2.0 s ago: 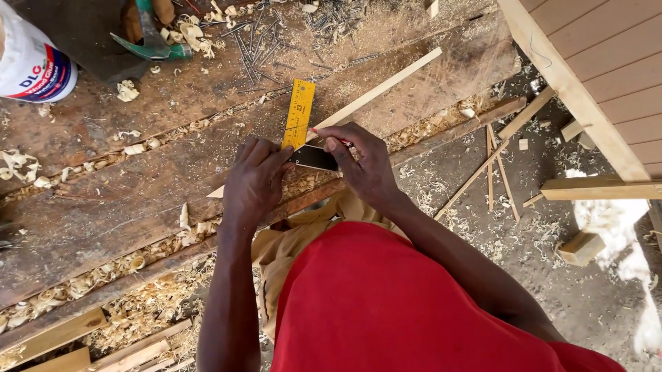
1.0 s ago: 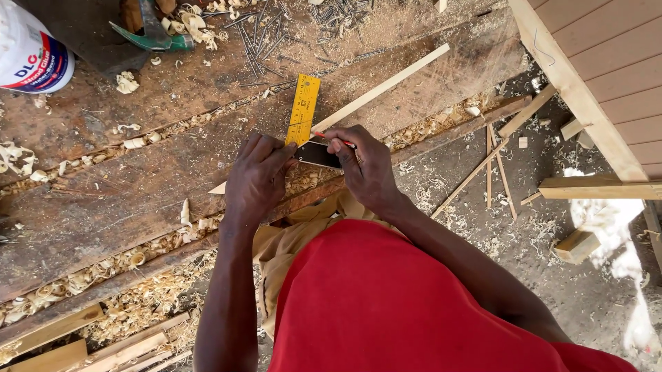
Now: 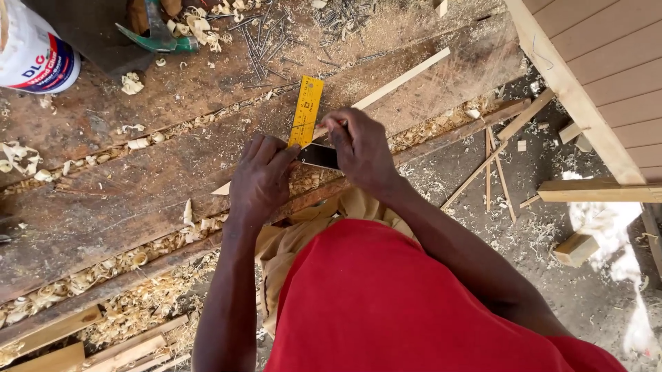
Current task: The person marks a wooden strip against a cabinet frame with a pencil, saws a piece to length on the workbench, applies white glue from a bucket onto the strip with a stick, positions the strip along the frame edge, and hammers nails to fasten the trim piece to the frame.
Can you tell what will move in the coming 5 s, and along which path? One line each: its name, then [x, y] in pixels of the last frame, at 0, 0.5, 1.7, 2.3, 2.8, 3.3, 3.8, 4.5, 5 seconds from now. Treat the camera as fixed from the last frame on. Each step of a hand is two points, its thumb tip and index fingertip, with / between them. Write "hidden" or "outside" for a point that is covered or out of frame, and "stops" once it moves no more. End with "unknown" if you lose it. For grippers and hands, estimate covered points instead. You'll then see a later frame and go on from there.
yellow and black try square: [303, 126] [305, 126] [285, 54] stops
red pencil: [327, 125] [330, 146] [234, 53] stops
long thin wooden strip: [370, 99] [368, 99] [359, 107] [384, 95] [433, 86] [437, 99] [414, 105] [423, 104] [428, 98]
hand saw with wooden handle: hidden outside outside [422, 10] [407, 173] [388, 218] [371, 253] [381, 237] [381, 220]
left hand: [296, 161]/[297, 156] [294, 156]/[297, 153] [300, 156]/[299, 147] [325, 140]/[328, 129] [364, 125]/[365, 118] [355, 130]/[385, 112] stops
right hand: [331, 123]/[322, 122] [332, 148]/[321, 142] [378, 2]/outside [482, 88]/[502, 100] [363, 267]/[357, 285] [358, 328]/[384, 301] outside/[367, 336] [380, 332]/[387, 311] [378, 318]/[385, 299]

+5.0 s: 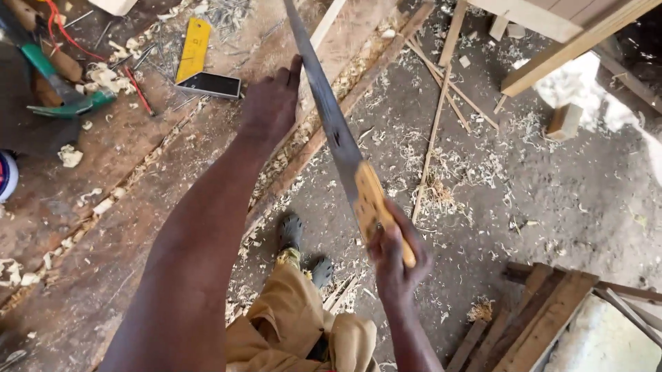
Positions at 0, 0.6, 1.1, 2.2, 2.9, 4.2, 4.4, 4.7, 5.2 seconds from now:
long thin wooden strip: [327, 23] [336, 18] [333, 11] [334, 3] outside [334, 25] [333, 26] [332, 31] [342, 26]
hand saw with wooden handle: [341, 139] [344, 145] [347, 172] [333, 130] [328, 85] [330, 110] [336, 135] [330, 102] [331, 109]
left hand: [284, 93]/[298, 54] [292, 95]/[301, 58] [286, 94]/[298, 55] [288, 90]/[289, 63] [289, 95]/[287, 63] [288, 99]/[292, 61] [285, 95]/[294, 60] [288, 100]/[295, 63] [291, 104]/[296, 70]
right hand: [392, 228]/[387, 209] [390, 231]/[385, 211] [396, 273]/[388, 249] [366, 210]/[365, 189] [362, 159]/[355, 138] [358, 200]/[355, 177] [368, 225]/[367, 202] [355, 167]/[354, 147] [357, 181]/[355, 161]

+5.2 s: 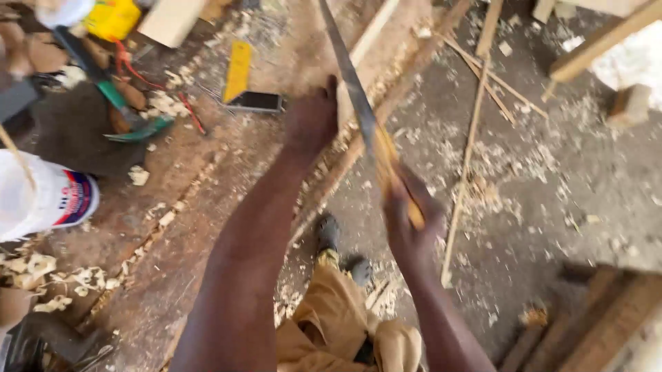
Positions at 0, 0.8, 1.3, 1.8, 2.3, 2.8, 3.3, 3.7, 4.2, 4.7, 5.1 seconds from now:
long thin wooden strip: [373, 29] [377, 19] [384, 11] [379, 15] [376, 21] [376, 16] [371, 23] [381, 20] [380, 31] [369, 40] [362, 41]
hand saw with wooden handle: [367, 116] [365, 119] [363, 100] [356, 91] [363, 110] [380, 155] [392, 200] [380, 133] [379, 99] [377, 116] [395, 202]
left hand: [325, 111]/[329, 77] [328, 108]/[328, 75] [330, 108]/[331, 73] [331, 105]/[329, 70] [329, 109]/[329, 75] [332, 108]/[333, 73] [334, 99]/[328, 65] [337, 99]/[333, 70] [332, 117]/[333, 78] [334, 106]/[333, 69] [339, 97]/[327, 69]
right hand: [396, 186]/[392, 166] [399, 210]/[398, 188] [391, 176]/[386, 154] [381, 160]/[378, 139] [387, 184]/[387, 165] [415, 248]/[413, 225] [438, 311]/[430, 286] [408, 219]/[405, 197] [395, 162]/[390, 140] [401, 186]/[396, 164] [438, 306]/[438, 282]

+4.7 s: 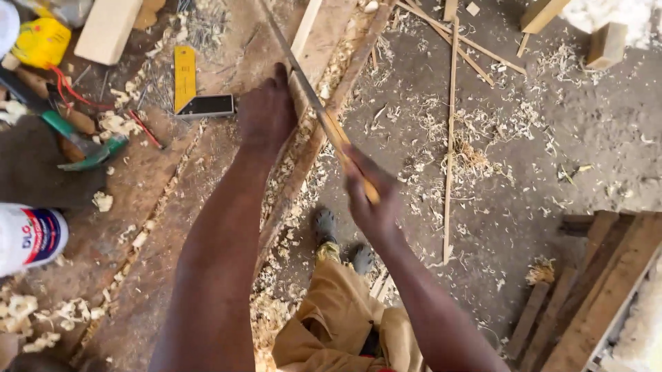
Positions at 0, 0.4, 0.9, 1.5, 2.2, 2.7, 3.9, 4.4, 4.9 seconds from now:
yellow and black try square: [186, 90] [186, 90] [186, 90] [186, 90] [186, 90] [186, 90] [186, 90] [185, 96] [183, 30]
long thin wooden strip: [306, 26] [301, 29] [306, 19] [308, 21] [311, 7] stops
short wooden trim piece: hidden hidden hidden hidden hidden [292, 102] [180, 228] [196, 214] [199, 217]
hand saw with wooden handle: [316, 103] [352, 187] [331, 146] [324, 116] [324, 126] [342, 149] outside outside outside
left hand: [286, 99]/[276, 62] [288, 90]/[271, 62] [283, 106]/[275, 73] [281, 100]/[275, 69] [292, 94]/[278, 67] [285, 89]/[273, 66] [147, 226]/[152, 231] [168, 214]/[158, 231] [207, 206]/[190, 207]
right hand: [353, 170]/[346, 148] [406, 284]/[404, 261] [372, 229]/[367, 207] [362, 192]/[357, 170] [367, 206]/[358, 186] [390, 226]/[380, 204] outside [204, 130]/[200, 103] [150, 75]/[162, 61]

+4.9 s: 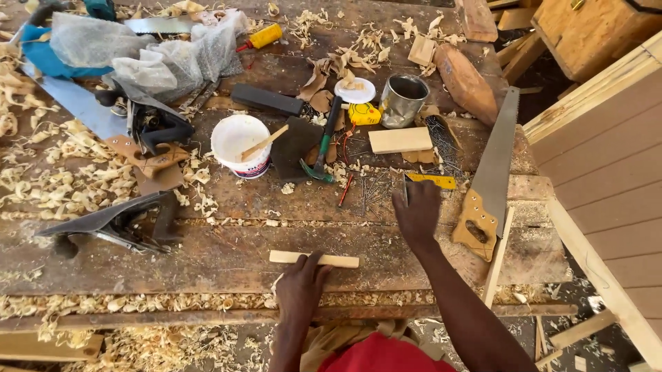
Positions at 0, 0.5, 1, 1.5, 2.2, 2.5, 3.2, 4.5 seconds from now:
short wooden trim piece: [314, 259] [314, 250] [324, 249] [328, 249] [328, 249] [327, 249] [327, 248] [334, 247]
green claw hammer: [326, 143] [326, 141] [429, 240] [484, 332] [429, 317] [413, 300] [389, 284] [426, 297]
left hand: [329, 266]/[322, 254] [326, 256]/[322, 241] [340, 254]/[332, 242] [357, 215]/[358, 214] [351, 239]/[355, 238] [357, 239]/[358, 244] [357, 239]/[360, 245] [343, 228]/[353, 224]
right hand: [394, 191]/[405, 192] [322, 157]/[308, 155] [406, 230]/[412, 225] [463, 313]/[469, 307] [425, 316]/[431, 283] [409, 311]/[413, 277] [390, 288]/[386, 254] [429, 308]/[428, 275]

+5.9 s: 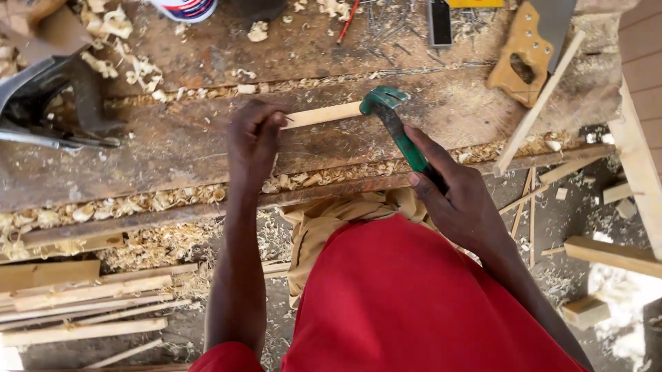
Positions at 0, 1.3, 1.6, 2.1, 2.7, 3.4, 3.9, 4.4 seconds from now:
short wooden trim piece: [310, 117] [318, 115] [319, 116] [321, 106] [322, 106] [321, 104] [320, 100] [329, 101]
green claw hammer: [416, 157] [345, 153] [330, 149] [333, 149] [354, 146] [333, 141] [390, 133] [449, 103]
left hand: [279, 112]/[288, 109] [279, 116]/[285, 118] [280, 114]/[289, 112] [282, 118]/[292, 114] [292, 110]/[291, 119] [293, 112]/[292, 116] [294, 111]/[294, 111] [340, 108]/[347, 86]
right hand: [421, 176]/[416, 130] [352, 171]/[338, 129] [337, 165]/[320, 125] [341, 168]/[328, 129] [360, 166]/[351, 124] [342, 167]/[332, 124] [393, 153]/[396, 113] [446, 117]/[458, 95]

